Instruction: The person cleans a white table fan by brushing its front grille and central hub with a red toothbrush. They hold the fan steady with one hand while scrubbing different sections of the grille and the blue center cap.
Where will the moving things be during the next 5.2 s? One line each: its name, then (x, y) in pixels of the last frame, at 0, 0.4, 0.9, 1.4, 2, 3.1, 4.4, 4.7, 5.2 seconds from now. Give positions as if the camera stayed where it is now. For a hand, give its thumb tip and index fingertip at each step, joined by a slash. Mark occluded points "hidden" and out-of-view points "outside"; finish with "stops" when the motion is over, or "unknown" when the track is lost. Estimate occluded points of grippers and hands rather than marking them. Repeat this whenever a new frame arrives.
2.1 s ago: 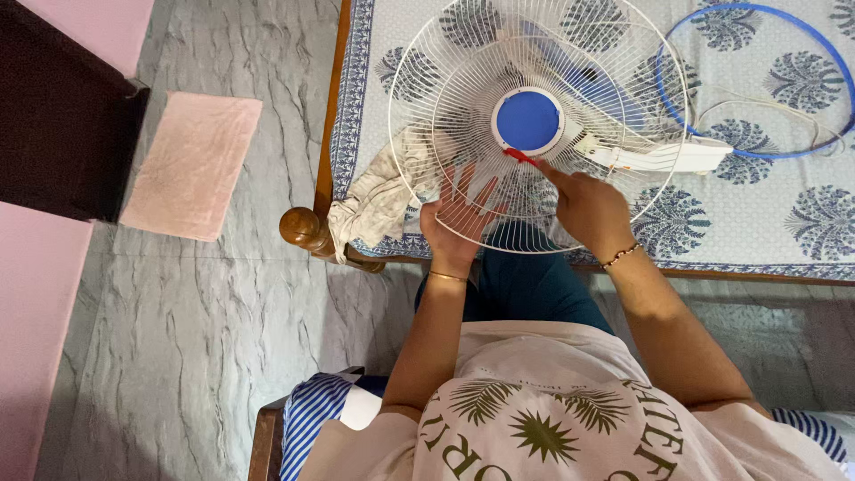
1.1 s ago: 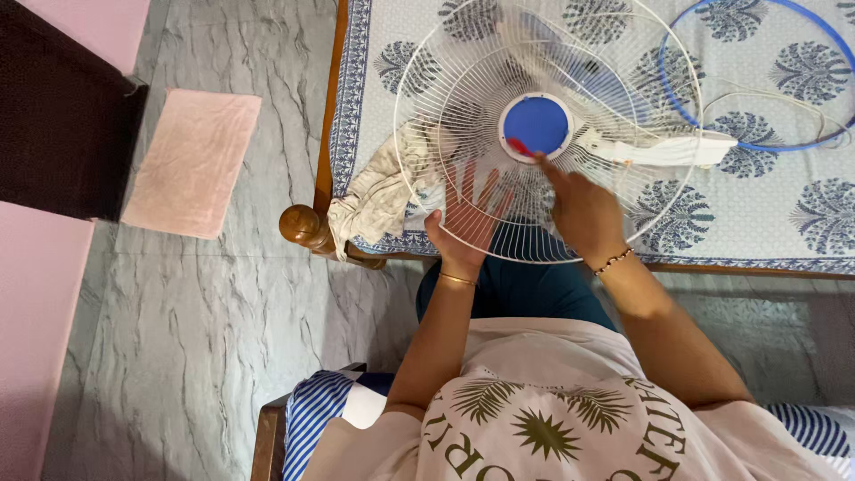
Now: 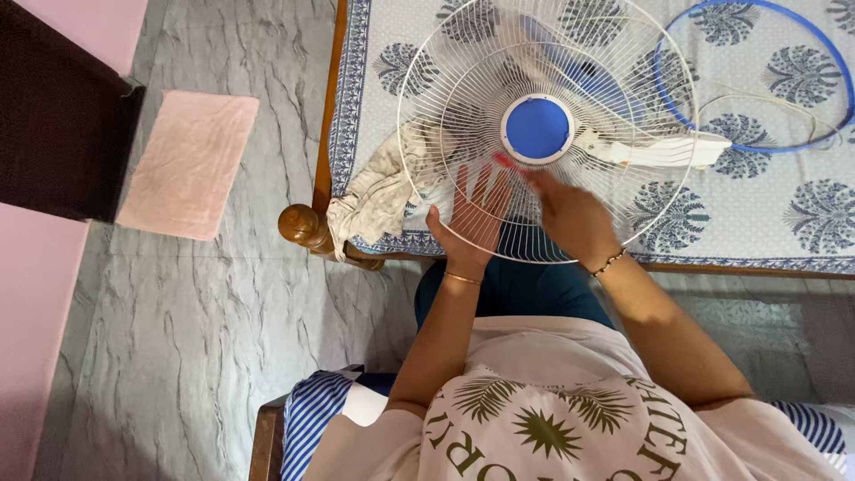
white wire fan grille with blue cap: (537, 128) (527, 123) (526, 126) (524, 122) (513, 124) (518, 123) (540, 136) (529, 140) (521, 136)
red toothbrush: (522, 172) (525, 171) (498, 216) (534, 168) (511, 197) (535, 179) (520, 165) (554, 185) (537, 162)
left hand: (431, 205)/(467, 164) (423, 203)/(460, 165) (421, 204)/(458, 165) (409, 202)/(454, 160) (403, 211)/(454, 162) (396, 199)/(457, 160) (441, 210)/(416, 193) (426, 212)/(409, 192) (426, 213)/(409, 197)
right hand: (542, 194)/(530, 175) (546, 199)/(536, 174) (523, 227)/(514, 218) (558, 185)/(549, 175) (536, 214)/(520, 195) (557, 196)/(546, 185) (541, 178)/(525, 165) (577, 192)/(567, 188) (559, 184)/(547, 167)

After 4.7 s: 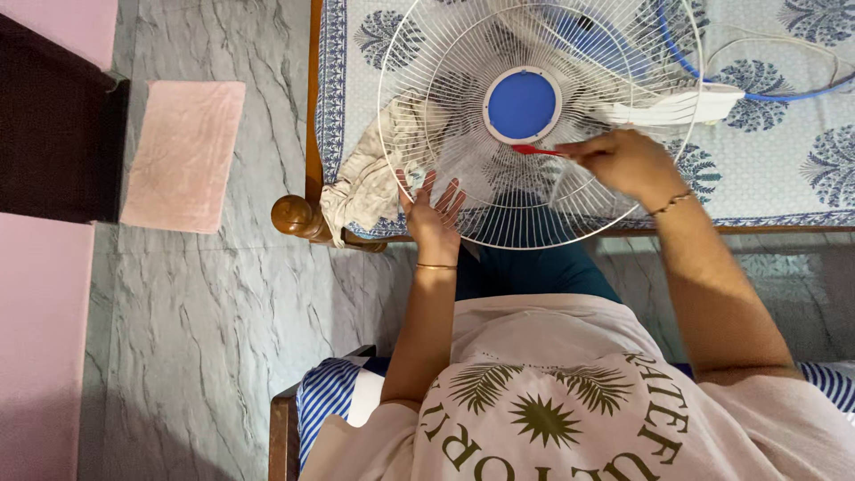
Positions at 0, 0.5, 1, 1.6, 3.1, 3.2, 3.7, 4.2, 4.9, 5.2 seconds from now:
white wire fan grille with blue cap: (521, 106) (512, 102) (517, 121) (516, 121) (555, 130) (554, 131) (552, 131) (552, 131) (543, 123) (541, 134)
red toothbrush: (550, 152) (529, 129) (576, 126) (579, 125) (588, 109) (577, 104) (583, 113) (591, 123) (556, 118) (518, 88)
left hand: (418, 193)/(400, 173) (419, 194)/(400, 178) (416, 188)/(399, 173) (420, 184)/(400, 170) (567, 171)/(554, 89) (567, 171)/(555, 91) (566, 170)/(548, 92) (567, 169)/(544, 93) (565, 133)/(558, 130) (517, 102)/(519, 86)
right hand: (575, 158)/(564, 154) (554, 152)/(540, 135) (581, 151)/(587, 117) (585, 140)/(584, 129) (592, 134)/(590, 98) (591, 128)/(581, 96) (596, 139)/(584, 105) (607, 151)/(596, 117) (562, 164)/(566, 134) (520, 190)/(542, 145)

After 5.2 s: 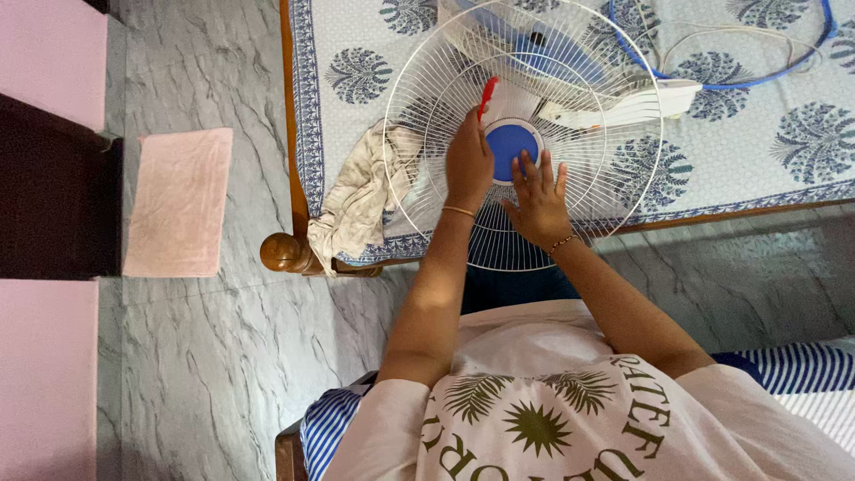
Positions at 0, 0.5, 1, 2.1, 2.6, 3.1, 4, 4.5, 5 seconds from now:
red toothbrush: (482, 110) (502, 127) (514, 123) (465, 151) (475, 138) (470, 180) (485, 195) (502, 197) (524, 179)
left hand: (483, 123)/(484, 107) (488, 150)/(502, 118) (504, 152)/(514, 114) (465, 184)/(464, 145) (467, 164)/(475, 133) (467, 206)/(467, 178) (484, 221)/(486, 190) (491, 213)/(503, 195) (521, 193)/(531, 175)
right hand: (501, 204)/(515, 159) (500, 203)/(510, 163) (500, 202)/(513, 163) (499, 207)/(510, 165) (500, 206)/(514, 166) (500, 205)/(514, 164) (500, 205)/(554, 150) (504, 203)/(550, 151) (517, 202)/(562, 157)

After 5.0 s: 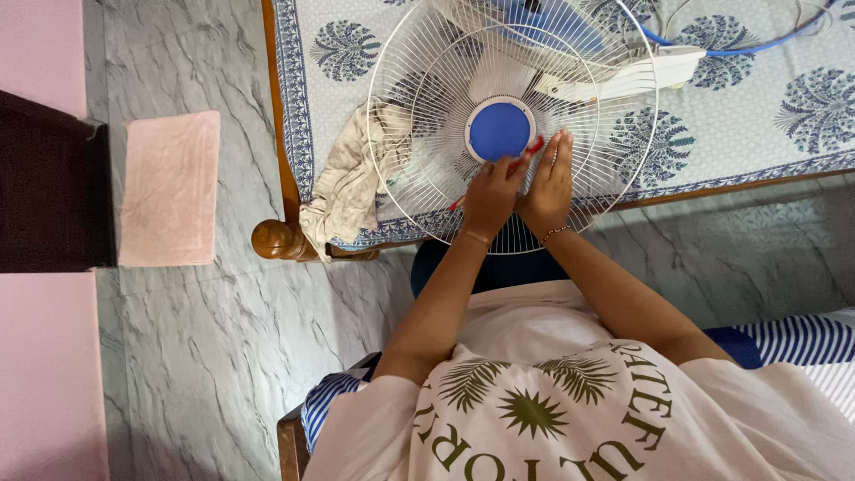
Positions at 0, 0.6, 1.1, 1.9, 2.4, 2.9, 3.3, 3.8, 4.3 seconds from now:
white wire fan grille with blue cap: (501, 131) (508, 127) (513, 121) (512, 122) (509, 125) (492, 134) (500, 131) (499, 132) (486, 140)
red toothbrush: (520, 159) (535, 142) (524, 136) (516, 150) (506, 155) (492, 161) (487, 165) (488, 165) (455, 160)
left hand: (516, 174)/(526, 155) (526, 163)/(535, 137) (523, 155)/(526, 130) (511, 164)/(525, 142) (503, 157)/(513, 151) (489, 164)/(501, 157) (487, 162)/(494, 163) (483, 168)/(491, 162) (456, 148)/(451, 147)
right hand: (513, 183)/(559, 135) (520, 173)/(561, 137) (523, 166)/(558, 134) (513, 184)/(552, 134) (497, 187)/(549, 136) (491, 196)/(532, 140) (493, 193)/(540, 139) (491, 194)/(536, 139) (487, 201)/(522, 143)

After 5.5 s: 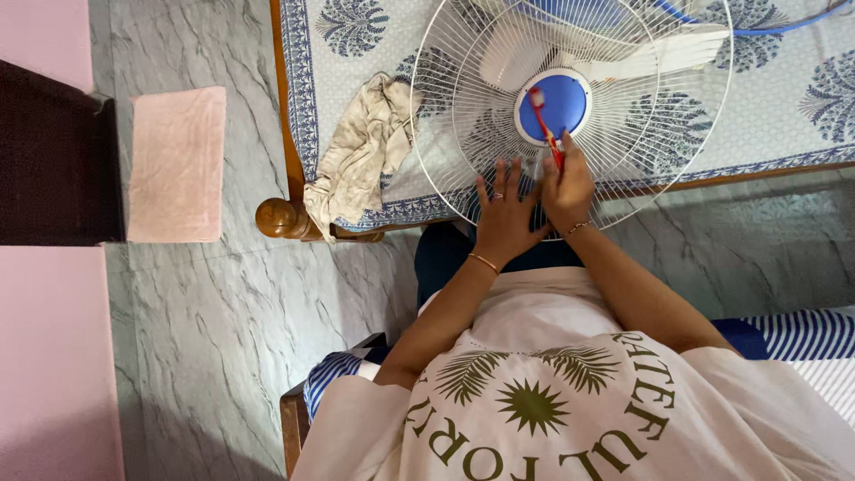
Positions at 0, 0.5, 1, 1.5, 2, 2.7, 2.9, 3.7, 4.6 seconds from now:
white wire fan grille with blue cap: (554, 108) (577, 104) (561, 101) (556, 98) (557, 100) (559, 98) (557, 98) stops
red toothbrush: (550, 139) (564, 130) (573, 135) (555, 146) (568, 150) (549, 135) (570, 115) (596, 93) (583, 120)
left hand: (547, 222)/(538, 179) (557, 196)/(561, 155) (561, 217)/(556, 159) (562, 216)/(554, 159) (563, 216)/(553, 158) (559, 200)/(551, 155) (565, 213)/(553, 157) (568, 219)/(557, 160) (571, 217)/(557, 162)
right hand: (552, 157)/(568, 132) (562, 163)/(568, 132) (585, 176)/(580, 141) (575, 182)/(565, 152) (588, 173)/(578, 151) (558, 171)/(554, 141) (564, 150)/(570, 118) (605, 116)/(597, 101) (597, 156)/(582, 121)

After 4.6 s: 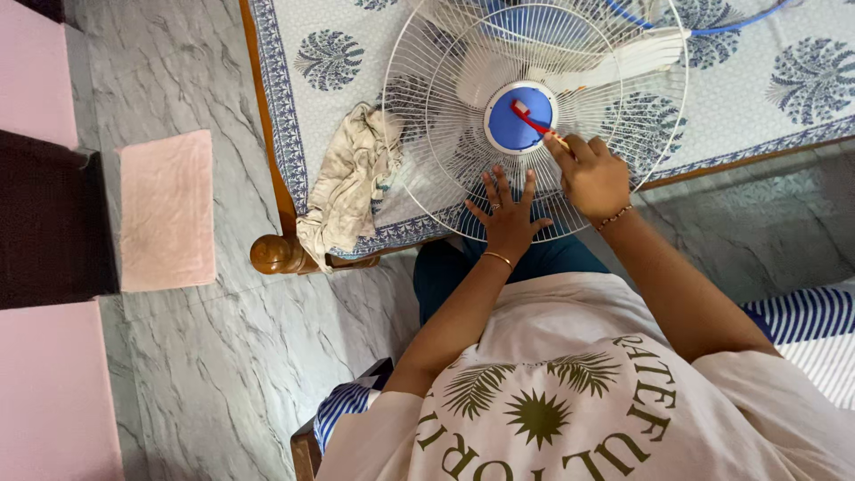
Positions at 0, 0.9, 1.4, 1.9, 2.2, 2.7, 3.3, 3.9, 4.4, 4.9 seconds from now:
red toothbrush: (548, 132) (561, 125) (545, 157) (522, 156) (526, 155) (531, 136) (505, 138) (516, 141) (507, 159) (535, 161)
right hand: (566, 165)/(547, 134) (574, 165)/(562, 125) (550, 196)/(552, 159) (547, 184)/(525, 154) (556, 187)/(531, 156) (550, 170)/(532, 132) (509, 164)/(509, 133) (537, 168)/(519, 148) (515, 176)/(512, 151) (555, 185)/(541, 161)

